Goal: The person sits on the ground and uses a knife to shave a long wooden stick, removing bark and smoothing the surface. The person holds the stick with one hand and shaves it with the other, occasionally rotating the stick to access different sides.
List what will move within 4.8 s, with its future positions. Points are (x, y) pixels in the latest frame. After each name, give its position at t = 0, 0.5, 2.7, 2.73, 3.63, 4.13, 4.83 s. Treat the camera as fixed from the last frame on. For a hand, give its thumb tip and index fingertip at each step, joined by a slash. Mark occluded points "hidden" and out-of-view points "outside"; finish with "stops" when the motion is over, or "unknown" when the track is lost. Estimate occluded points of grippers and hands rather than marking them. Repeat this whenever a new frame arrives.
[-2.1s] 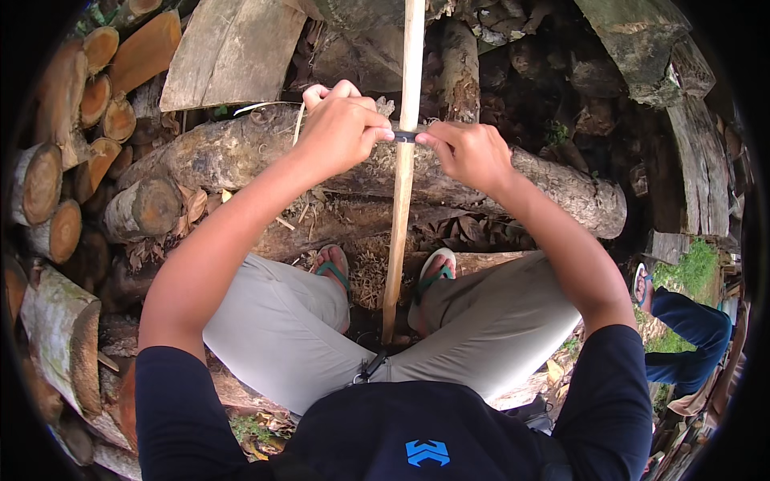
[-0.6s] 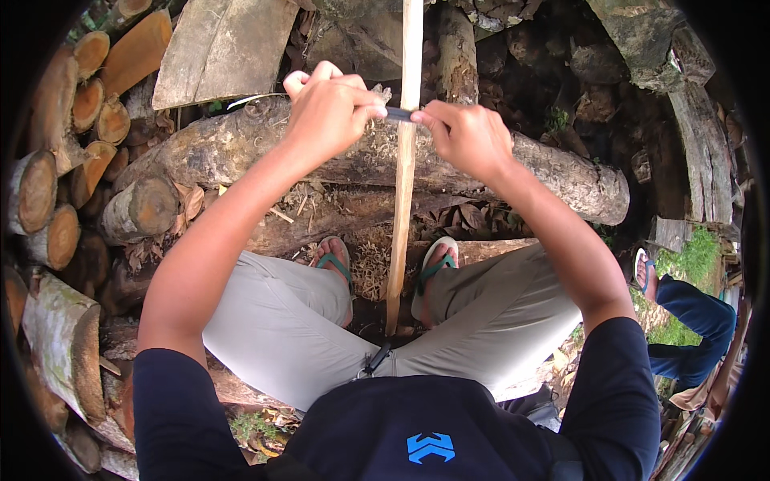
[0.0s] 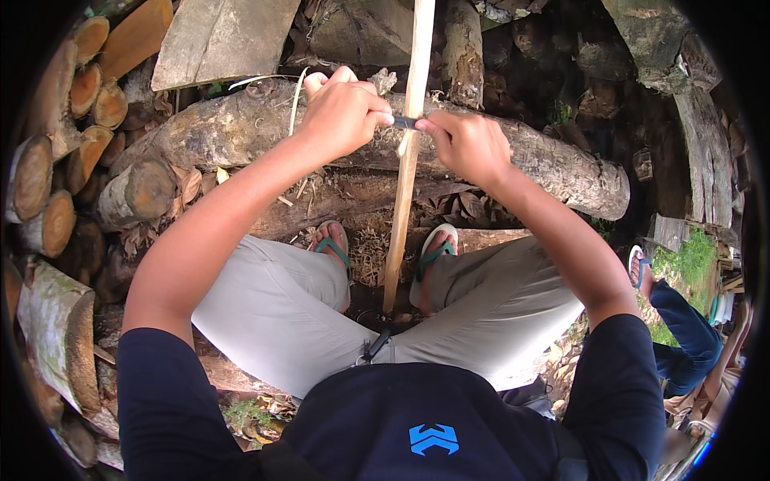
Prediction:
long pale wooden stick: (410, 135) (410, 135) (396, 61) (396, 61) (389, 96) (391, 106) (393, 96)
knife with dark steel blade: (420, 125) (434, 96) (483, 58) (485, 59) (477, 54) (471, 55) (460, 62)
left hand: (387, 117)/(385, 115) (376, 79)/(360, 72) (403, 98)/(399, 105) (403, 98)/(399, 105) (398, 126)/(386, 124) (399, 144)/(382, 141) (389, 118)/(401, 121)
right hand: (424, 126)/(433, 130) (438, 94)/(446, 107) (492, 59)/(494, 78) (492, 59)/(495, 78) (485, 56)/(487, 69) (479, 57)/(483, 69) (468, 60)/(470, 78)

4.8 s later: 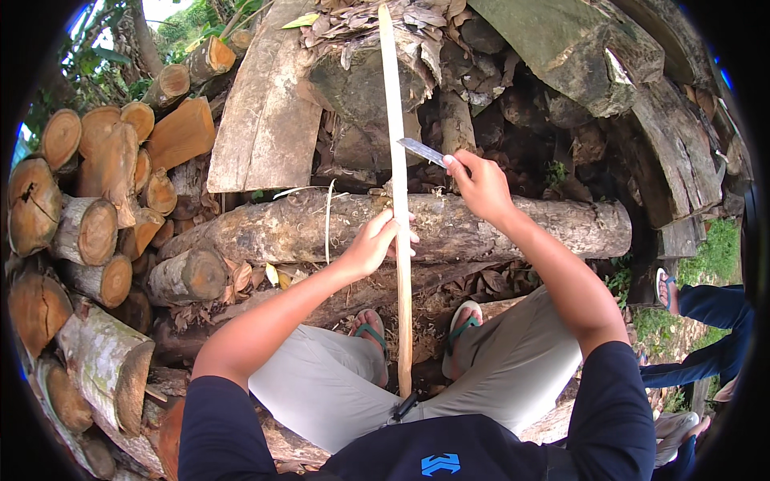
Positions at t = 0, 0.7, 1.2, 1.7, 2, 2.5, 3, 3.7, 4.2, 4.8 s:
knife with dark steel blade: (444, 161) (422, 117) (422, 108) (403, 145) (404, 153) (410, 153) (417, 133) (405, 181) (430, 130) (417, 135)
left hand: (399, 217)/(410, 217) (399, 221)/(409, 230) (397, 220)/(407, 232) (398, 221)/(408, 233) (398, 222)/(408, 232) (398, 220)/(409, 231) (397, 222)/(409, 234) (413, 250)/(414, 244) (420, 255)/(413, 245) (424, 254)/(410, 242)
right hand: (448, 159)/(455, 172) (427, 117)/(434, 126) (424, 116)/(427, 119) (410, 138)/(413, 139) (414, 147)/(414, 146) (417, 149)/(420, 150) (418, 143)/(422, 146) (413, 171)/(416, 171) (431, 141)/(436, 145) (420, 144)/(422, 145)

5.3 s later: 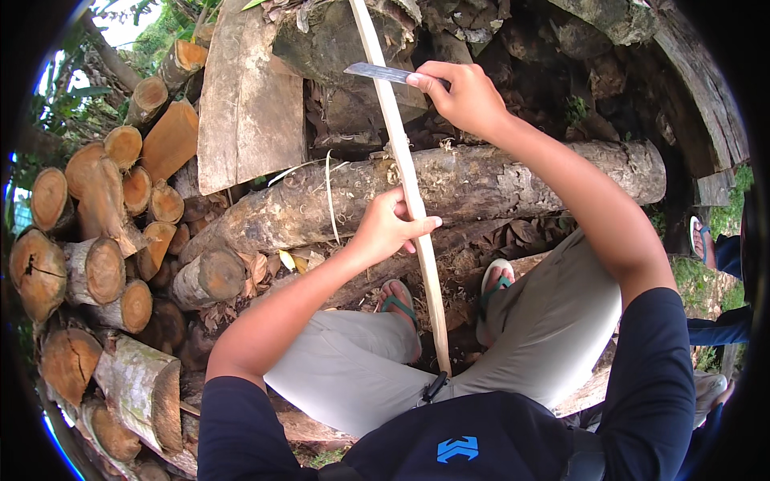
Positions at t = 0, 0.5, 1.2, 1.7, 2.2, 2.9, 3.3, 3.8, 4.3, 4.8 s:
knife with dark steel blade: (408, 78) (410, 85) (406, 115) (401, 94) (402, 84) (420, 105) (417, 131) (405, 127) (400, 127) (406, 134)
left hand: (436, 222)/(421, 211) (438, 221)/(423, 212) (438, 223)/(423, 213) (438, 220)/(422, 216) (438, 222)/(421, 219) (441, 223)/(431, 227) stops
right hand: (411, 93)/(414, 94) (413, 97)/(414, 97) (411, 103)/(419, 106) (408, 95)/(414, 96) (407, 100)/(414, 102) (421, 118)/(428, 119) (418, 129)/(425, 129) (413, 124)/(421, 124) (409, 121)/(412, 121) (414, 126)/(420, 125)

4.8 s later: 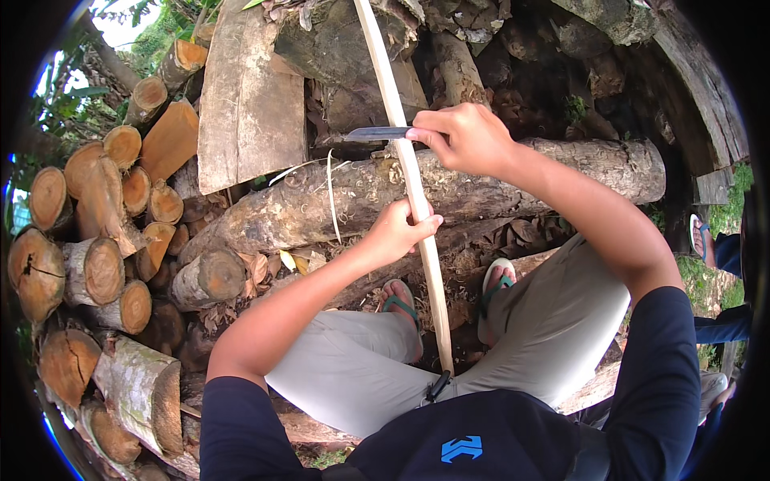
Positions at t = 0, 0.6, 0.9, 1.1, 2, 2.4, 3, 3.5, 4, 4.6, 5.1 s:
long pale wooden stick: (409, 164) (410, 170) (411, 174) (414, 172) (413, 167) (415, 168) (422, 169) (427, 167) stops
knife with dark steel blade: (408, 132) (405, 151) (408, 170) (414, 159) (417, 153) (420, 138) (417, 147) (451, 50) (406, 90) (412, 94) (405, 62)
left hand: (441, 222)/(430, 224) (443, 222)/(430, 224) (441, 223)/(428, 227) (444, 219)/(429, 223) (442, 215)/(430, 223) (444, 214)/(430, 222) (448, 218)/(440, 218) (445, 220)/(441, 209) stops
right hand: (415, 124)/(421, 124) (416, 143)/(423, 145) (418, 168)/(424, 165) (425, 147)/(433, 147) (426, 142)/(440, 143) (430, 135)/(445, 136) (429, 142)/(438, 141) (452, 56)/(465, 62) (416, 77)/(432, 80) (416, 79)/(439, 87) (413, 64)/(438, 72)

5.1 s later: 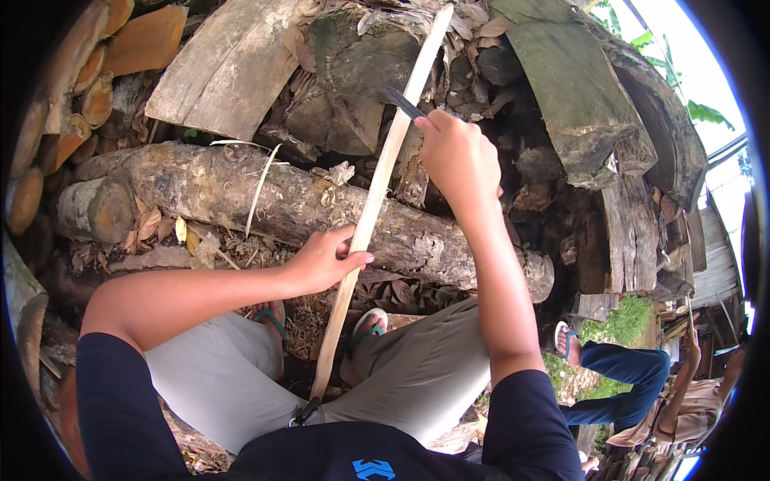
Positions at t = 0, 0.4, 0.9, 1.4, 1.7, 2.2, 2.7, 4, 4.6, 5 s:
knife with dark steel blade: (419, 117) (393, 152) (421, 123) (417, 117) (410, 122) (433, 115) (424, 126) (421, 143) (414, 142) (402, 162)
left hand: (370, 257)/(366, 244) (372, 257)/(367, 244) (373, 256)/(368, 242) (372, 256)/(366, 243) (371, 256)/(367, 242) (372, 257)/(368, 243) (370, 257)/(366, 243) (361, 256)/(357, 245) (360, 258)/(352, 250) (357, 263)/(348, 245)
right hand: (425, 123)/(436, 139) (407, 142)/(416, 152) (425, 130)/(430, 141) (423, 123)/(435, 142) (416, 131)/(426, 146) (434, 126)/(443, 143) (420, 142)/(427, 154) (420, 155)/(427, 169) (409, 165)/(412, 167) (403, 171)/(408, 174)

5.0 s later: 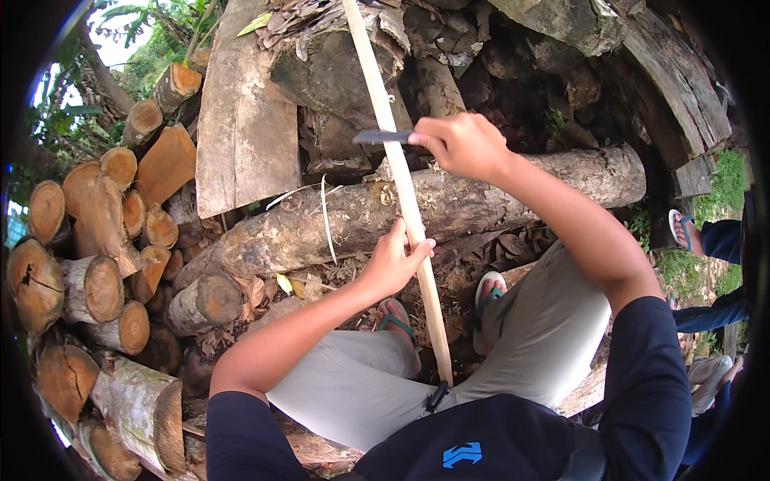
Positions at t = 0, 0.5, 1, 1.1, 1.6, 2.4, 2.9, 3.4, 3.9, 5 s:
long pale wooden stick: (404, 188) (399, 187) (393, 183) (395, 183) (399, 186) (416, 171) (420, 179) stops
knife with dark steel blade: (410, 137) (402, 103) (394, 85) (396, 80) (386, 90) (385, 37) (386, 58) (402, 84) (419, 120) (418, 189)
left hand: (430, 244)/(417, 232) (429, 252)/(413, 231) (427, 249)/(405, 219) (428, 248)/(406, 218) (429, 247)/(405, 231) (438, 244)/(415, 229) stops
right hand: (415, 145)/(424, 144) (405, 116)/(417, 119) (402, 91)/(407, 93) (401, 88)/(404, 89) (394, 88)/(408, 94) (391, 43)/(404, 49) (392, 63)/(406, 66) (407, 79)/(417, 80) (419, 107)/(431, 107) (426, 163)/(431, 164)

